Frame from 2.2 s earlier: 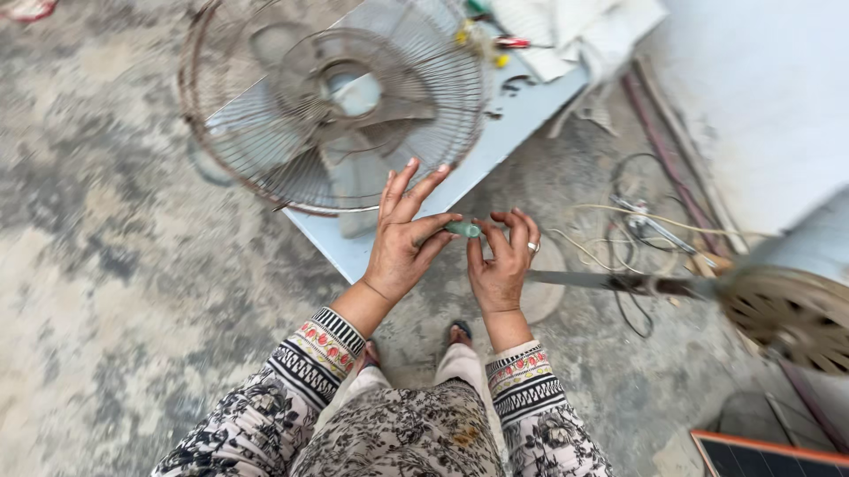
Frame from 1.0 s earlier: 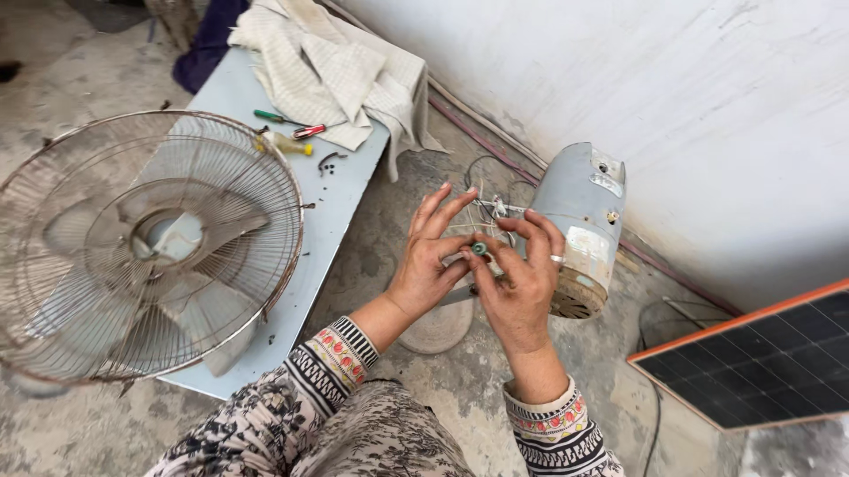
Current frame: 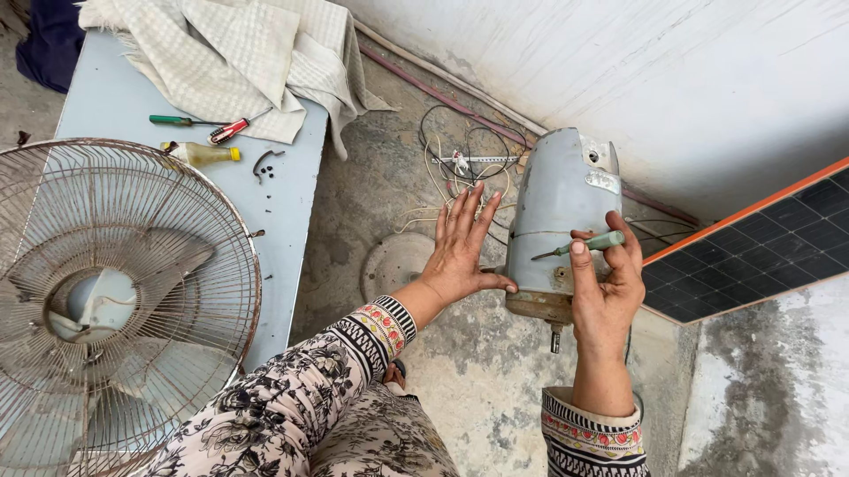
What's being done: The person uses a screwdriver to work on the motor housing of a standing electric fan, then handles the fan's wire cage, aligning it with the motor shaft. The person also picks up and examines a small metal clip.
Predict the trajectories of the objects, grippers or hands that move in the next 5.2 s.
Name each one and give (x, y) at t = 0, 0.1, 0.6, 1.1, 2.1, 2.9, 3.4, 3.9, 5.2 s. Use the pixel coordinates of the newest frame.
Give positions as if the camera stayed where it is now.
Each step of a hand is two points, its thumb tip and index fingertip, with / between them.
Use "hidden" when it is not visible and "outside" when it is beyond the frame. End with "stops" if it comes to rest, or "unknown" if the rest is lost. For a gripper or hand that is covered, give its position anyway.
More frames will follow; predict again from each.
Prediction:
translucent green screwdriver: (589, 245) (591, 242) (640, 231) (689, 187) (727, 133) (634, 102) (557, 132) (535, 105) (461, 187)
left hand: (514, 296)/(498, 194) (516, 294)/(501, 191) (552, 224)/(583, 185) (643, 230)/(643, 203) (701, 165)/(699, 153) (622, 140)/(613, 127) (565, 158)/(557, 160) (542, 127)/(533, 134) (484, 160)/(480, 180)
right hand: (575, 245)/(578, 236) (579, 242)/(580, 235) (620, 237)/(629, 221) (680, 201)/(684, 181) (746, 156)/(743, 127) (669, 113)/(655, 98) (590, 130)/(566, 126) (565, 84)/(539, 89) (457, 177)/(447, 189)

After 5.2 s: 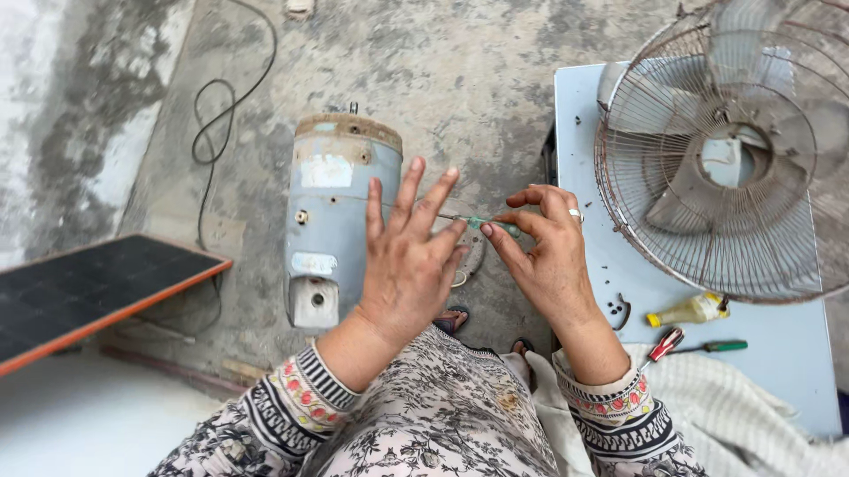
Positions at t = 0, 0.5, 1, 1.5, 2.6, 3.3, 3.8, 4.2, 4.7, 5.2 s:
translucent green screwdriver: (480, 223) (471, 234) (453, 237) (449, 235) (450, 233) (443, 239) (440, 248) stops
left hand: (461, 252)/(462, 229) (461, 262)/(461, 239) (430, 239)/(439, 223) (436, 238)/(439, 222) (433, 231)/(434, 221) (421, 240)/(427, 230) (423, 250)/(429, 240) (425, 253)/(428, 238) (418, 248)/(424, 231) (415, 245)/(425, 235)
right hand: (486, 233)/(495, 217) (484, 245)/(487, 229) (455, 246)/(461, 230) (458, 244)/(457, 227) (454, 242)/(455, 227) (446, 250)/(452, 233) (445, 260)/(451, 244) stops

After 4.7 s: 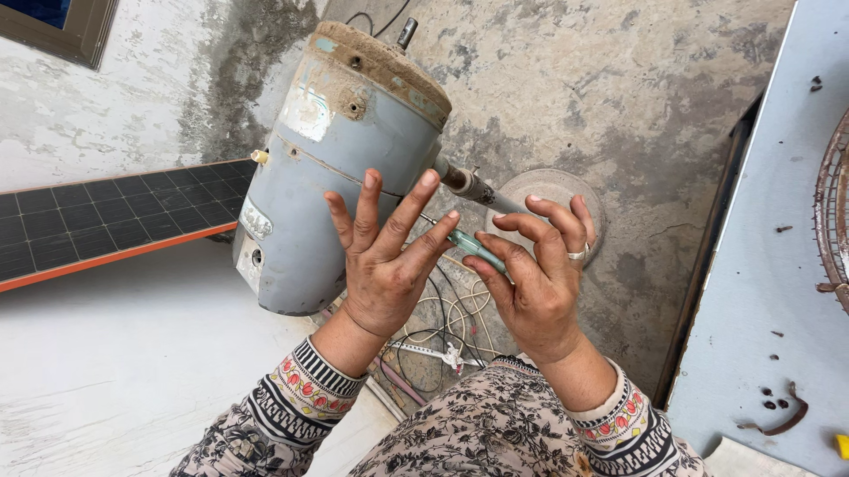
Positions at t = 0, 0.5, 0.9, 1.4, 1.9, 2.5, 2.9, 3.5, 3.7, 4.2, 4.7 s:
left hand: (443, 238)/(456, 218) (441, 234)/(455, 224) (442, 236)/(457, 224) (444, 236)/(455, 224) (443, 233)/(451, 223) (442, 234)/(450, 220) (437, 230)/(445, 220) (442, 247)/(448, 225) (440, 245)/(445, 222) (441, 243)/(443, 224) (427, 233)/(445, 217)

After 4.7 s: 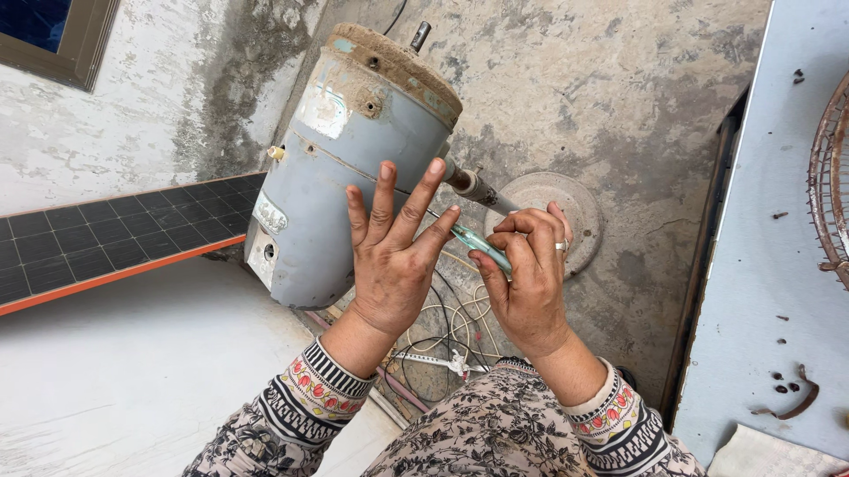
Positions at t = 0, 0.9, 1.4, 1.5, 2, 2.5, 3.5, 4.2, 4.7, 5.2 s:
right hand: (469, 254)/(489, 242) (482, 251)/(500, 223) (469, 248)/(484, 231) (483, 252)/(499, 225) (477, 243)/(489, 233) (476, 254)/(499, 250) (465, 253)/(487, 246) (467, 252)/(484, 244) (478, 252)/(494, 226) (472, 248)/(483, 233)

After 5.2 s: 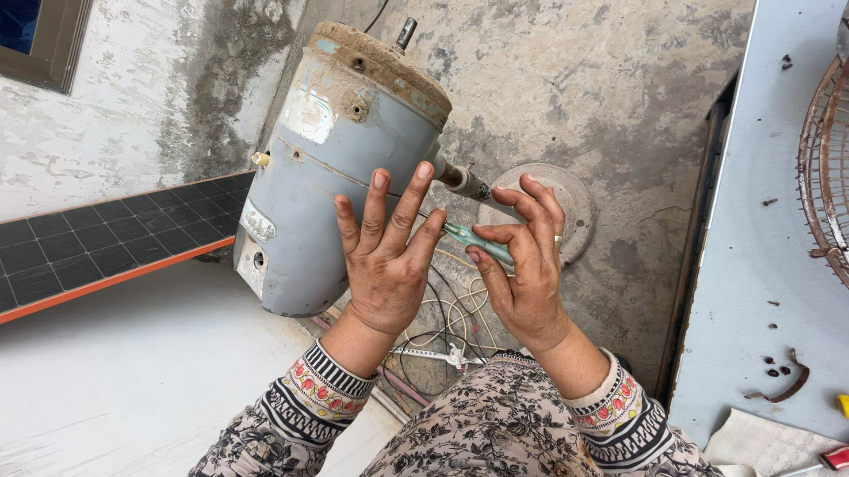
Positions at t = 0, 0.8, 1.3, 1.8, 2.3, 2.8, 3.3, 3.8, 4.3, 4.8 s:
translucent green screwdriver: (467, 236) (469, 243) (387, 206) (383, 215) (392, 218) (393, 221) (399, 223) stops
left hand: (434, 225)/(442, 215) (437, 222)/(443, 213) (360, 210)/(361, 188) (339, 220)/(337, 201) (341, 225)/(342, 206) (343, 225)/(342, 206) (347, 227)/(345, 208) (349, 227)/(348, 208) stops
right hand: (466, 249)/(476, 233) (472, 275)/(491, 225) (415, 212)/(419, 198) (423, 209)/(425, 203) (418, 217)/(426, 203) (417, 210)/(423, 198) (424, 207)/(428, 203) (419, 215)/(426, 203) stops

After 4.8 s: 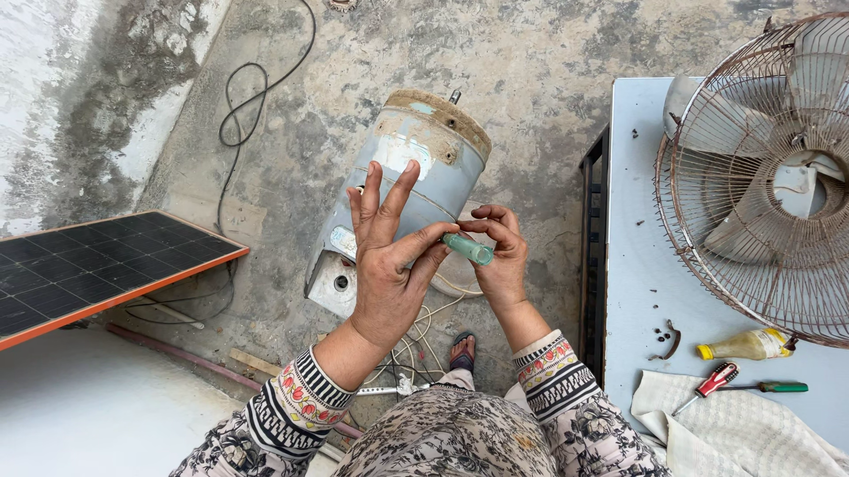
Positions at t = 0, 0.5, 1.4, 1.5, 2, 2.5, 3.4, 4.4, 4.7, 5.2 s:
translucent green screwdriver: (463, 245) (464, 246) (464, 246) (464, 245) (547, 267) (626, 166) (618, 122) (597, 162) (616, 208) (663, 327)
small dark screw: hidden hidden hidden hidden (534, 212) (645, 174) (630, 139) stops
left hand: (450, 247)/(457, 232) (450, 248)/(457, 231) (451, 247)/(458, 229) (450, 247)/(457, 229) (534, 273)/(538, 259) (623, 188)/(614, 182) (616, 141)/(609, 143) (595, 179)/(589, 176) (597, 229)/(596, 225) (637, 331)/(633, 328)
right hand: (453, 240)/(458, 226) (463, 231)/(461, 224) (459, 234)/(460, 227) (456, 240)/(461, 230) (535, 215)/(543, 213) (642, 175)/(650, 178) (630, 144)/(636, 141) (616, 170)/(616, 161) (619, 206)/(629, 202) (676, 327)/(682, 333)

